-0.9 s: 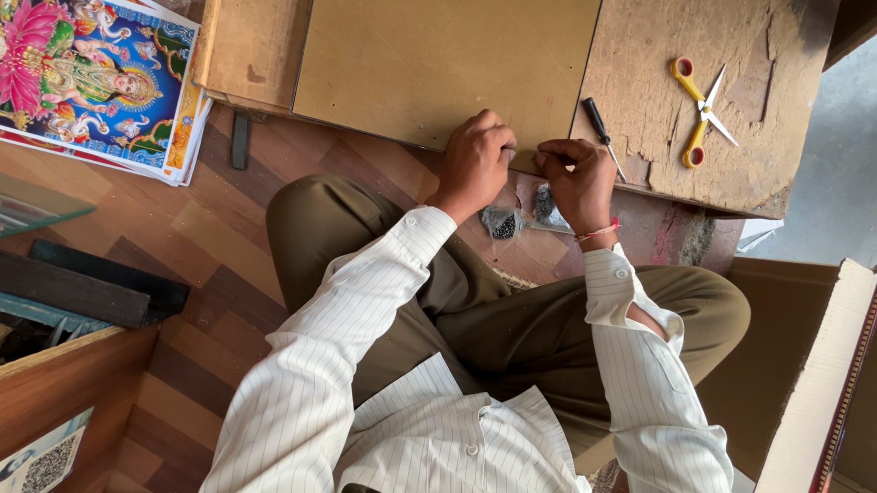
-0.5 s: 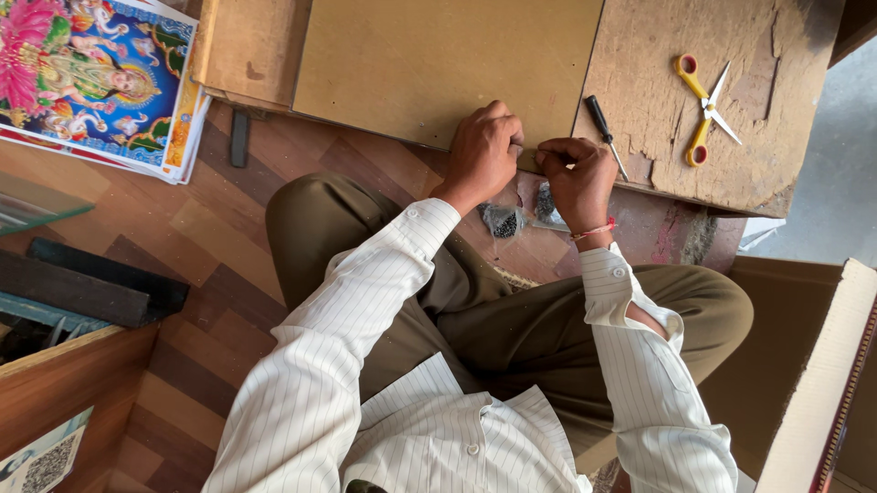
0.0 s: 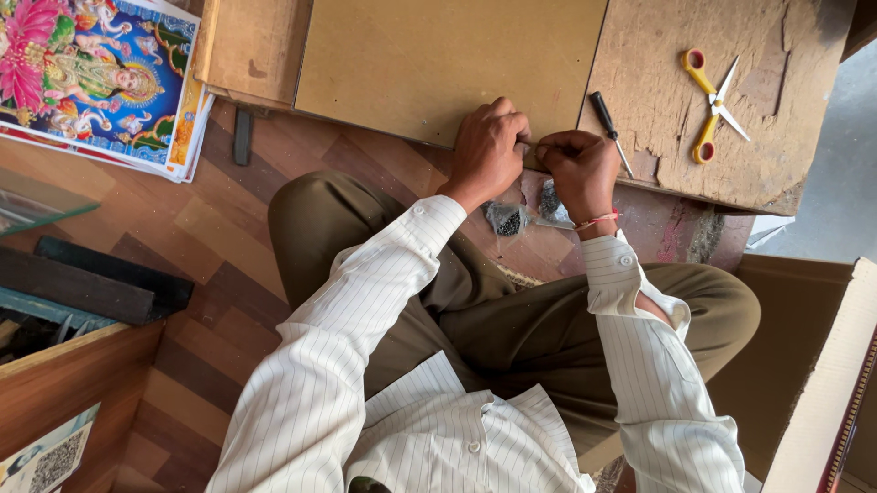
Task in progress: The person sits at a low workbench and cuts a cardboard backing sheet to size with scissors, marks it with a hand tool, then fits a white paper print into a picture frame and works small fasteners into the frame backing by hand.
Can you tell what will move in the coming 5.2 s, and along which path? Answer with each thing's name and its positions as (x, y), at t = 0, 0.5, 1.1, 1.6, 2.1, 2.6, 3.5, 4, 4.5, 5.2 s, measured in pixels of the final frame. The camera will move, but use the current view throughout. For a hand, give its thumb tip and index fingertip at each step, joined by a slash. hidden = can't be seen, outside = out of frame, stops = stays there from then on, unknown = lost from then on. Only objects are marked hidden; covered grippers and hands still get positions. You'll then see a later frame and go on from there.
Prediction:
right hand: (548, 151)/(544, 144) (551, 150)/(545, 141) (549, 151)/(545, 143) (552, 152)/(545, 143) (551, 149)/(552, 139) (544, 152)/(542, 149) (539, 147)/(538, 149) (547, 151)/(546, 150) (538, 146)/(553, 156) (607, 118)/(615, 113)

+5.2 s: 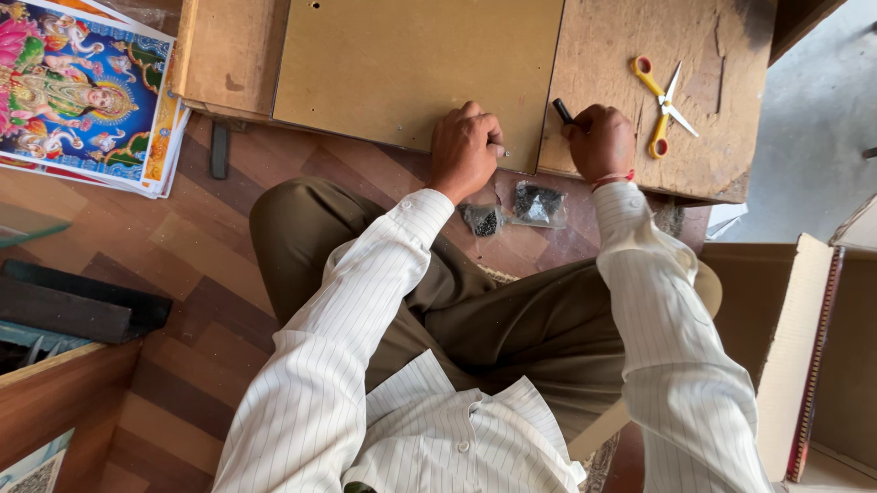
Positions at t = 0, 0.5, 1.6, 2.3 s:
black-handled screwdriver: (571, 126) (558, 137) (537, 140) (530, 144)
left hand: (499, 148)/(493, 147) (520, 152)/(528, 137) (513, 152)/(516, 141) (514, 151)/(519, 140)
right hand: (569, 123)/(576, 118) (553, 134)/(593, 92) (545, 135)/(559, 111) (540, 131)/(544, 108)

